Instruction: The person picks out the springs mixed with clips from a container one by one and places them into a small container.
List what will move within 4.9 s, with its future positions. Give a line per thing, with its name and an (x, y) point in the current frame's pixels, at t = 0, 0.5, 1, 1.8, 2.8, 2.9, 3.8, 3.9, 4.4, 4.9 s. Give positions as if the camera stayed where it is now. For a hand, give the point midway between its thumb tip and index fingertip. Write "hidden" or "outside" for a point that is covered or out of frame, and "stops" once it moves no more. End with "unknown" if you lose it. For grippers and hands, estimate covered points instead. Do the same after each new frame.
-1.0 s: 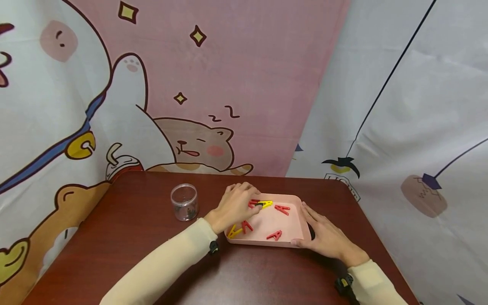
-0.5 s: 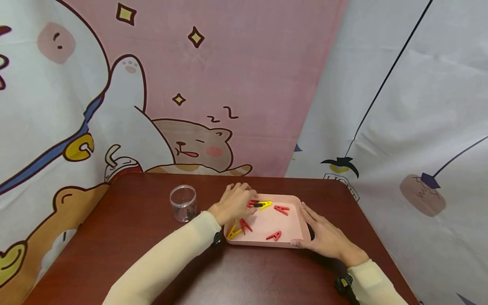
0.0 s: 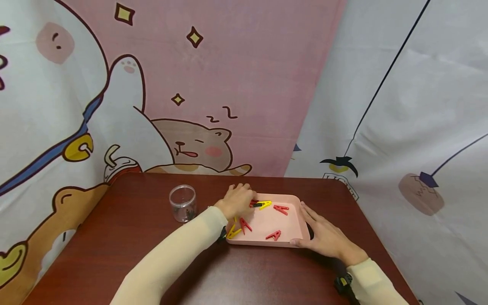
red spring: (254, 202) hidden hidden (251, 207) (248, 203) (247, 203) (229, 196) (225, 194) (204, 190) (188, 190)
left hand: (261, 207) (258, 213) (256, 208) (255, 211) (255, 207) (253, 207) (234, 198) (230, 196) (209, 192) (192, 193)

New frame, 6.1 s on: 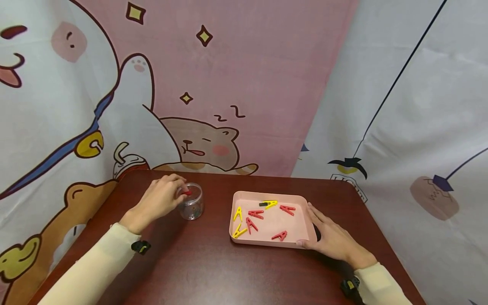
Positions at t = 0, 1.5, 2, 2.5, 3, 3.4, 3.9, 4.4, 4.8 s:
left hand: (191, 196) (204, 187) (221, 188) (241, 191) (253, 197) (260, 200) (268, 203) (273, 208) (272, 208)

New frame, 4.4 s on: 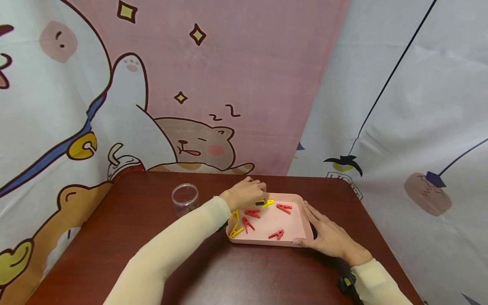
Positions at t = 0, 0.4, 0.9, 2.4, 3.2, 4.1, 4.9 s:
dark green spring: (260, 203) (260, 203) (257, 201) (256, 199) (246, 197) (231, 196) (212, 193)
left hand: (269, 207) (269, 207) (266, 205) (264, 203) (252, 200) (238, 198) (218, 195)

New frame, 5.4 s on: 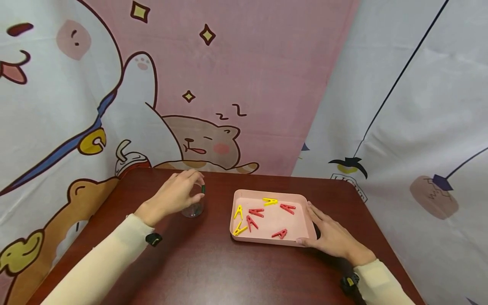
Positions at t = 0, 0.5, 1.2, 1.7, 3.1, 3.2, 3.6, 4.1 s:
dark green spring: (203, 189) (195, 187) (193, 188) hidden hidden hidden hidden hidden
left hand: (208, 191) (200, 189) (197, 190) (201, 183) (208, 186) (209, 187) (217, 194) (229, 208)

